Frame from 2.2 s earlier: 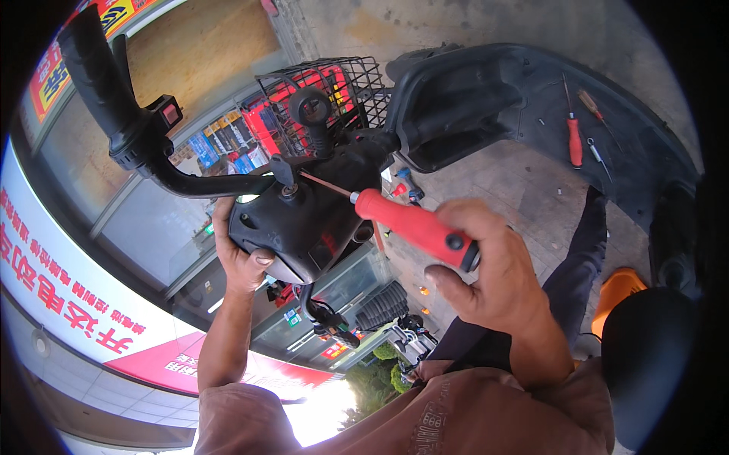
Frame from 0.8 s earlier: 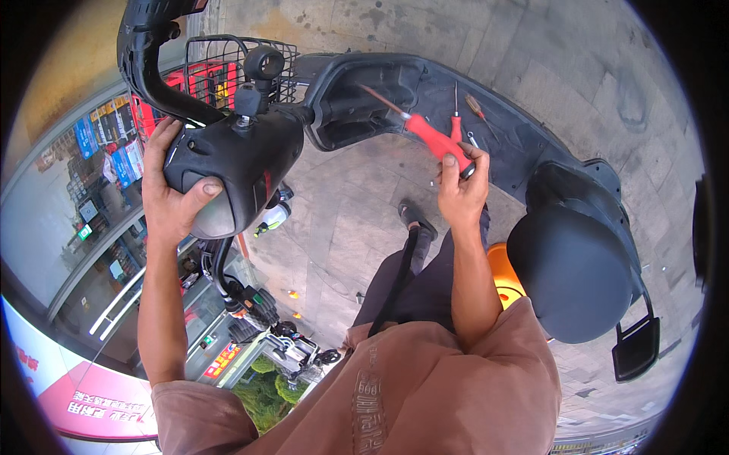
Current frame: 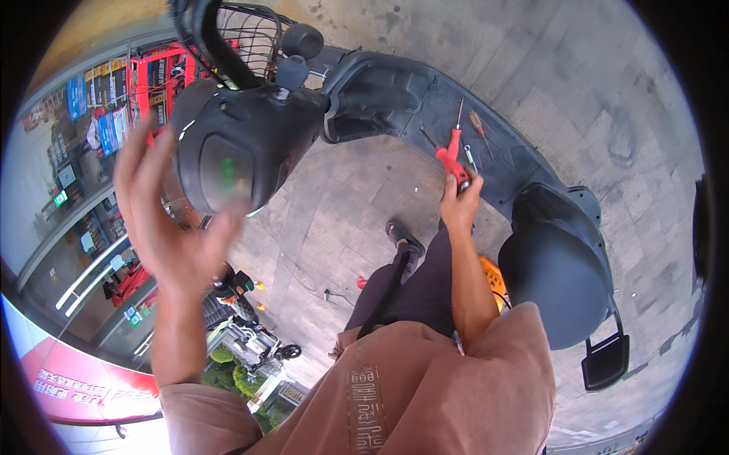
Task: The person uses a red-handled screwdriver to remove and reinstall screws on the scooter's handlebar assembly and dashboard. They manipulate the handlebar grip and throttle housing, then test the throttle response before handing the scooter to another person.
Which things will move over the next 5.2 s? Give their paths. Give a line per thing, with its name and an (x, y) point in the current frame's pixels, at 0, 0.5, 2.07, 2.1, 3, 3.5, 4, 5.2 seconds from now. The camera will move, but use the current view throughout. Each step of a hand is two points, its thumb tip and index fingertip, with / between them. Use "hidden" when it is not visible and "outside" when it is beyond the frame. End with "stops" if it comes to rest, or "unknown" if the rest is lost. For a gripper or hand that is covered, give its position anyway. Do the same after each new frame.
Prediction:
large red-handled screwdriver: (447, 160) (449, 292) (479, 315) (479, 318) (425, 184) (362, 165) (354, 165) (354, 149)
left hand: (250, 205)/(179, 135) (334, 231)/(362, 225) (279, 212)/(298, 202) (281, 215)/(301, 205) (267, 150)/(194, 70) (263, 158)/(206, 79) (261, 164)/(203, 82) (267, 151)/(209, 78)
right hand: (452, 177)/(468, 170) (486, 342)/(496, 303) (519, 372)/(542, 318) (517, 374)/(541, 321) (474, 236)/(481, 201) (409, 214)/(424, 179) (399, 206)/(409, 175) (404, 186)/(413, 158)

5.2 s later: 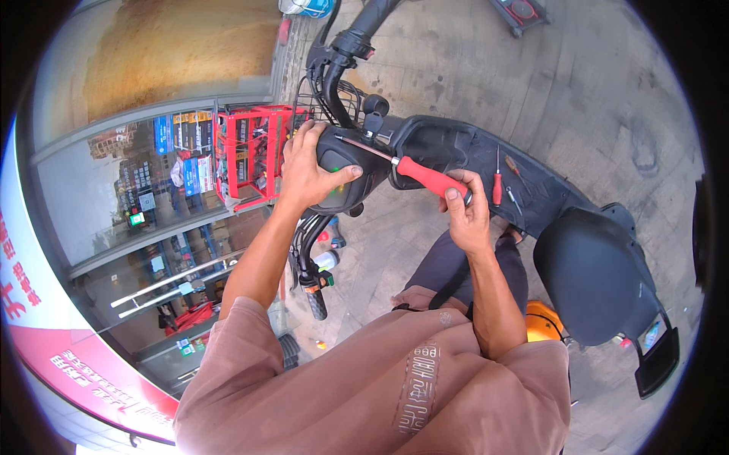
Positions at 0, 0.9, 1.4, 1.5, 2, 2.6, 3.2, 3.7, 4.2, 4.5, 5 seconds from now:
large red-handled screwdriver: (412, 169) (423, 155) (420, 155) (420, 153) (414, 166) (417, 172) (417, 184) (415, 176) (413, 182) (415, 177) (414, 176)
right hand: (446, 190)/(450, 175) (458, 169)/(460, 154) (455, 168)/(457, 161) (449, 170)/(457, 160) (452, 187)/(459, 172) (461, 180)/(459, 174) (452, 204)/(458, 194) (457, 190)/(463, 185) (450, 199)/(460, 189) stops

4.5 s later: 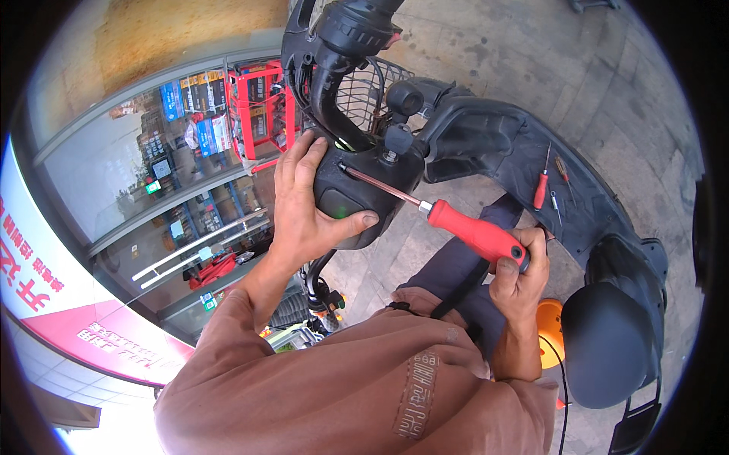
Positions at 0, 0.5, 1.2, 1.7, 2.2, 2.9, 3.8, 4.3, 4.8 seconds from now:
large red-handled screwdriver: (449, 218) (448, 221) (440, 232) (447, 222) (450, 216) (442, 229) (446, 222) stops
right hand: (486, 262)/(506, 233) (482, 265)/(503, 241) (475, 275)/(503, 246) (478, 278)/(502, 245) (487, 263)/(505, 234) (477, 272)/(491, 237) (474, 266)/(484, 233) (475, 261)/(486, 236) (479, 257)/(484, 238)

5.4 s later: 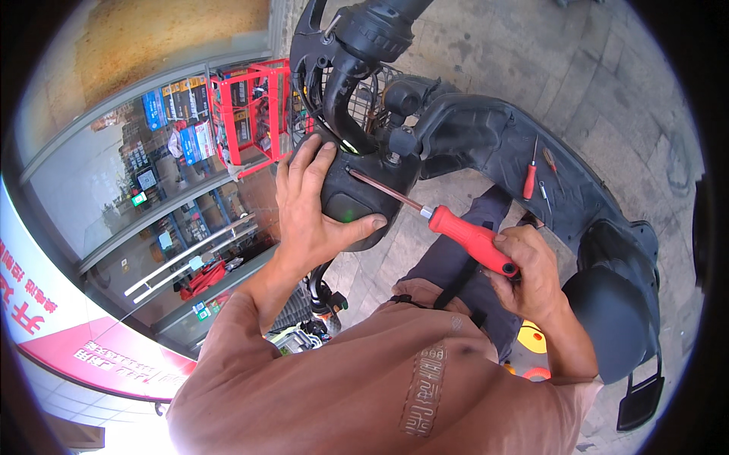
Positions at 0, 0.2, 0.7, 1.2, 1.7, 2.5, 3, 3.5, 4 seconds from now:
large red-handled screwdriver: (449, 224) (452, 215) (450, 219) (451, 217) (561, 243) (645, 298) (632, 242) (519, 283) (458, 292)
left hand: (376, 221)/(333, 146) (376, 222)/(333, 148) (377, 220)/(334, 147) (382, 216)/(338, 142) (332, 184)/(308, 135) (339, 193)/(308, 132) (339, 188)/(307, 135) (447, 315)/(431, 251) (459, 315)/(466, 294)
right hand: (487, 265)/(500, 232) (493, 258)/(502, 228) (492, 261)/(499, 238) (483, 255)/(500, 223) (581, 280)/(587, 263) (649, 349)/(639, 322) (641, 278)/(632, 263) (528, 329)/(532, 288) (459, 316)/(470, 302)

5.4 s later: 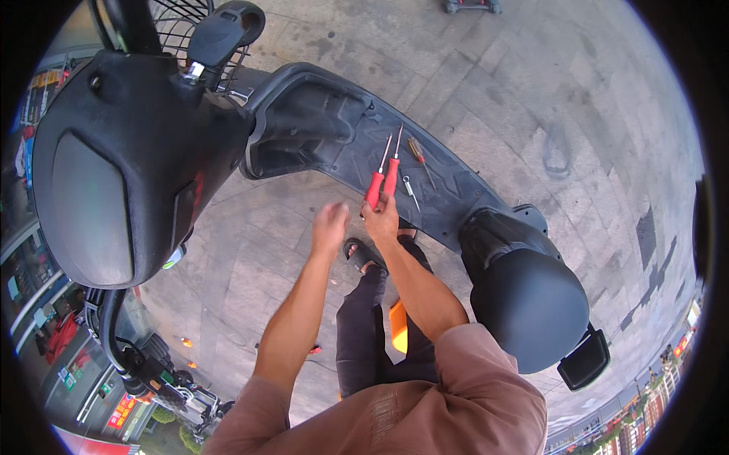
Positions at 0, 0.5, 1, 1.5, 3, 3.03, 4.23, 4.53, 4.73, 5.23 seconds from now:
large red-handled screwdriver: (376, 182) (373, 213) (391, 219) (397, 220) (394, 241) (396, 240) (451, 207) stops
small brown-handled screwdriver: (419, 156) (419, 156) (419, 156) (419, 156) (419, 156) (419, 156) (372, 288) (356, 328) (332, 349) (222, 363)
left hand: (344, 207)/(342, 203) (373, 153)/(382, 151) (366, 150)/(371, 142) (365, 139)/(378, 140) (360, 117)/(356, 129) (360, 114)/(356, 127) (346, 276)/(345, 280) (343, 314)/(351, 314) (321, 337)/(326, 341) (230, 347)/(231, 338)
right hand: (364, 203)/(379, 194) (366, 242)/(378, 229) (381, 250)/(391, 233) (389, 249)/(394, 235) (392, 269)/(394, 256) (392, 269)/(395, 255) (404, 195)/(410, 186) (340, 339)/(347, 314) (327, 357)/(322, 342) (217, 369)/(214, 359)

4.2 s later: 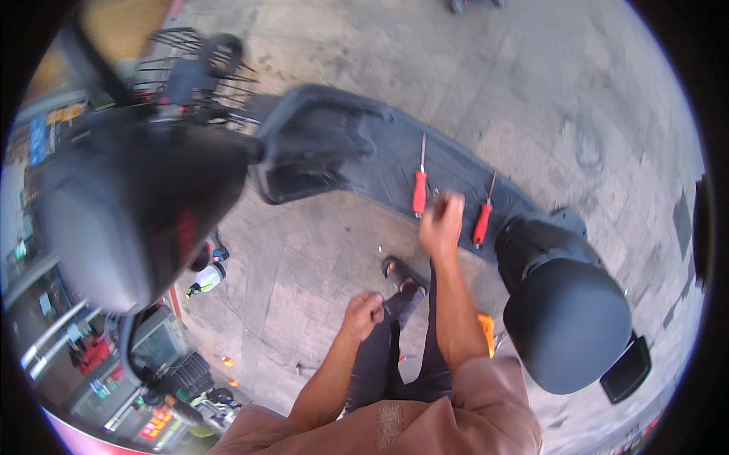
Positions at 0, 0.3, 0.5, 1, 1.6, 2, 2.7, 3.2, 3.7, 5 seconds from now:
small brown-handled screwdriver: (403, 308) (386, 350) (359, 372) (253, 382) (133, 302) (81, 239) (77, 120) outside outside outside
small black clip: hidden hidden hidden hidden (134, 295) (84, 227) (71, 107) hidden outside outside
left hand: (378, 297)/(377, 301) (373, 337)/(381, 336) (349, 360)/(355, 365) (262, 368)/(263, 359) (171, 322)/(172, 311) (97, 249)/(101, 237) (82, 102)/(89, 96) outside unknown
right hand: (433, 210)/(438, 199) (369, 363)/(375, 337) (353, 381)/(348, 365) (247, 389)/(244, 380) (124, 306)/(125, 300) (75, 240)/(76, 233) (71, 112)/(80, 100) unknown

